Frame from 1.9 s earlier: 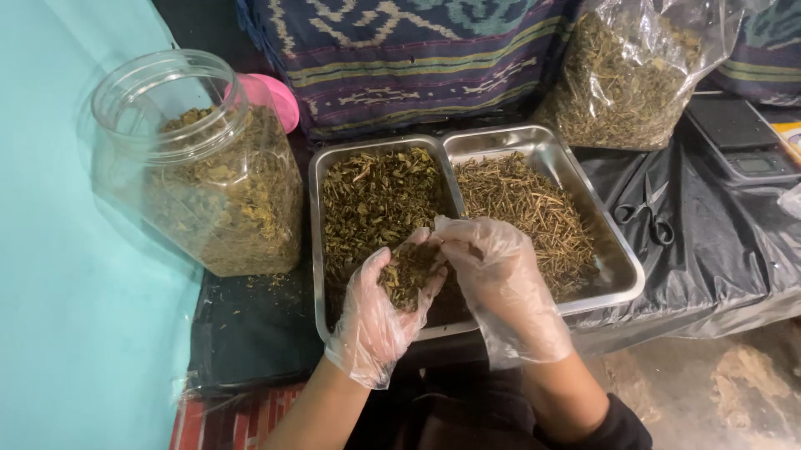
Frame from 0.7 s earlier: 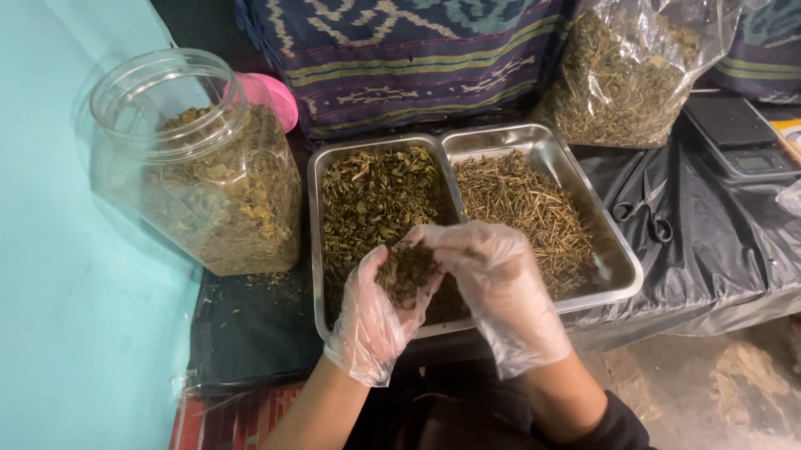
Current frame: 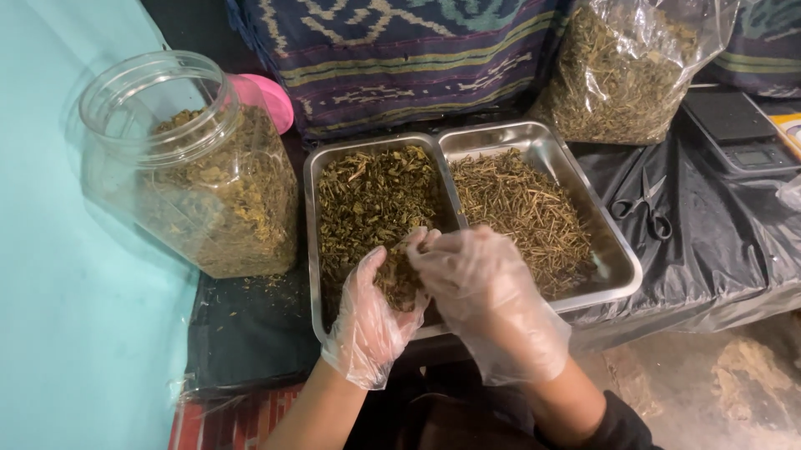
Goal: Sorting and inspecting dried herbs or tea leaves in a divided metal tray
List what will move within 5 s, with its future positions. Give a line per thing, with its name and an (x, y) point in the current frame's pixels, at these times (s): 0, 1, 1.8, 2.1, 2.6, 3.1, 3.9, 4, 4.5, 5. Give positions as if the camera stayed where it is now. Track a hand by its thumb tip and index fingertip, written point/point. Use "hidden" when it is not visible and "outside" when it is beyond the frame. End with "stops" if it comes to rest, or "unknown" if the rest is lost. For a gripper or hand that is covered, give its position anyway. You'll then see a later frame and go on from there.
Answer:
right hand: (464, 247)/(455, 233) (420, 268)/(409, 275) (478, 228)/(462, 223) (484, 255)/(467, 233) (410, 262)/(407, 278) (441, 267)/(433, 265) (433, 282)/(421, 275) (436, 276)/(425, 274) (480, 236)/(464, 225) (430, 272)/(422, 271)

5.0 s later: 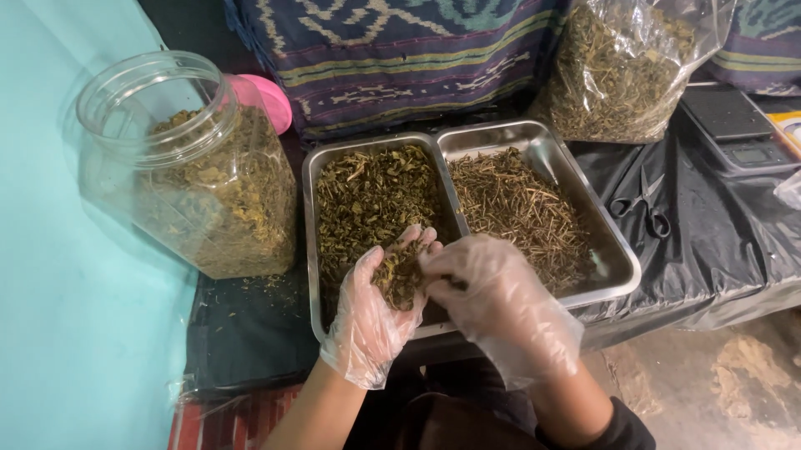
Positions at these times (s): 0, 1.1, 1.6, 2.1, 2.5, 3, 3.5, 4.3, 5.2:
right hand: (429, 269)/(421, 268) (498, 212)/(487, 199) (406, 249)/(404, 263) (405, 291)/(400, 288) (428, 251)/(419, 253) (487, 226)/(485, 220) (422, 255)/(415, 266) (469, 230)/(463, 228) (408, 235)/(402, 245)

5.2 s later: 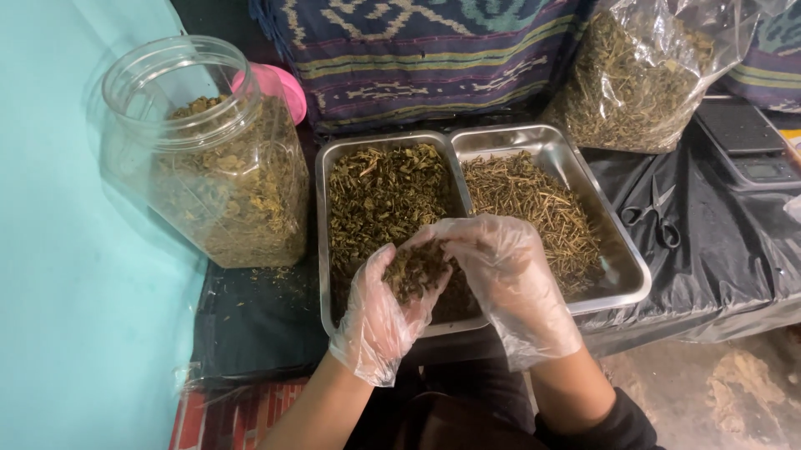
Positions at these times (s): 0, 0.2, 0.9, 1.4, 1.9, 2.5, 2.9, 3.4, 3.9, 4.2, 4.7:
handful of dried leaves: (414, 270) (415, 271) (415, 270) (415, 269) (409, 270) (416, 270) (416, 270) (414, 269) (414, 269) (408, 273) (387, 252)
left hand: (394, 236)/(427, 231) (397, 239)/(429, 228) (395, 244)/(429, 230) (393, 243)/(426, 229) (398, 223)/(421, 237) (398, 234)/(428, 232) (397, 244)/(429, 228) (399, 241)/(431, 229) (395, 243)/(428, 226) (391, 245)/(424, 227) (378, 215)/(399, 206)
right hand: (430, 233)/(424, 243) (451, 244)/(444, 241) (470, 255)/(468, 248) (458, 254)/(459, 236) (427, 249)/(409, 247) (444, 252)/(433, 242) (486, 249)/(485, 227) (436, 254)/(428, 257) (442, 267)/(433, 248) (426, 261)/(412, 250) (449, 273)/(444, 273)

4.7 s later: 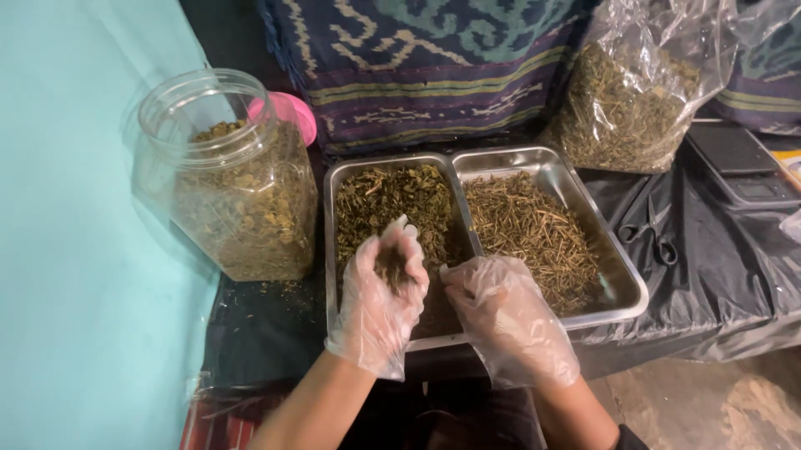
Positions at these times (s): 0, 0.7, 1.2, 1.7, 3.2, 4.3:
left hand: (384, 230)/(403, 222) outside/(157, 12) (246, 117)/(223, 133) (259, 162)/(247, 154) (439, 267)/(449, 236) (376, 184)/(385, 192)

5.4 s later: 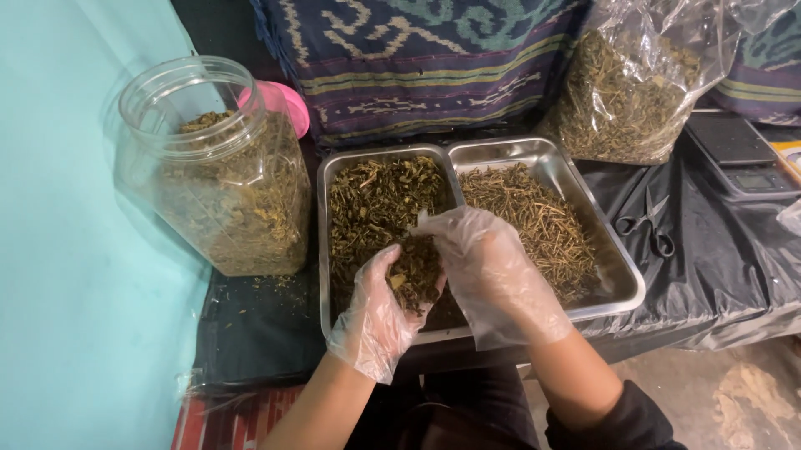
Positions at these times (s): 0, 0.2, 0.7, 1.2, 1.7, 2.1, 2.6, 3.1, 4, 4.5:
left hand: (394, 252)/(406, 261) (394, 254)/(403, 264) (398, 250)/(423, 253) (372, 247)/(408, 250) (390, 236)/(413, 250) (381, 250)/(411, 259) (384, 249)/(416, 248) (397, 226)/(413, 236) (388, 249)/(420, 250) (389, 252)/(421, 251)
right hand: (434, 217)/(418, 217) (435, 227)/(418, 229) (466, 226)/(467, 222) (436, 273)/(427, 258) (449, 257)/(439, 243) (434, 297)/(424, 284) (441, 279)/(433, 267) (457, 260)/(459, 248) (444, 259)/(439, 252) (431, 282)/(420, 271)

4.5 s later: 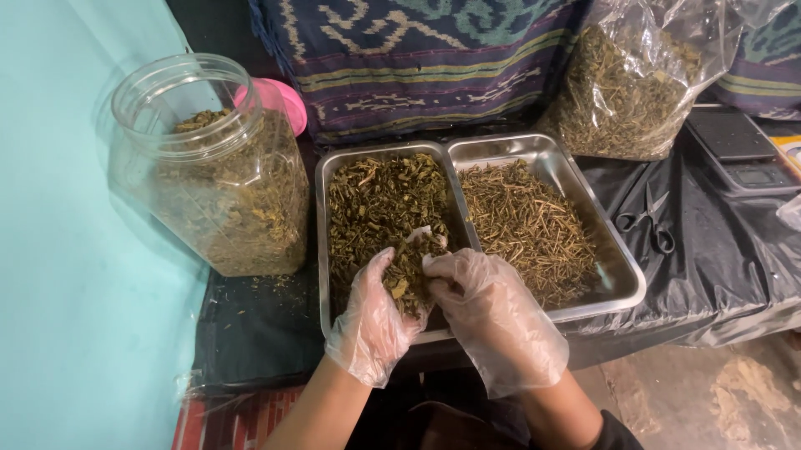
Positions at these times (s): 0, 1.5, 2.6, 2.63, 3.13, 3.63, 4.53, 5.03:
handful of dried leaves: (411, 271) (410, 273) (411, 271) (411, 271) (406, 263) (436, 224) (435, 236) (417, 248)
left hand: (388, 251)/(421, 250) (392, 254)/(410, 256) (390, 245)/(415, 237) (391, 246)/(416, 238) (387, 240)/(418, 232) (424, 178)/(451, 194) (376, 189)/(388, 167) (389, 230)/(412, 227)
right hand: (432, 282)/(421, 271) (440, 269)/(431, 262) (495, 249)/(498, 221) (488, 256)/(490, 229) (445, 275)/(435, 257) (458, 216)/(433, 207) (445, 247)/(436, 201) (435, 280)/(397, 214)

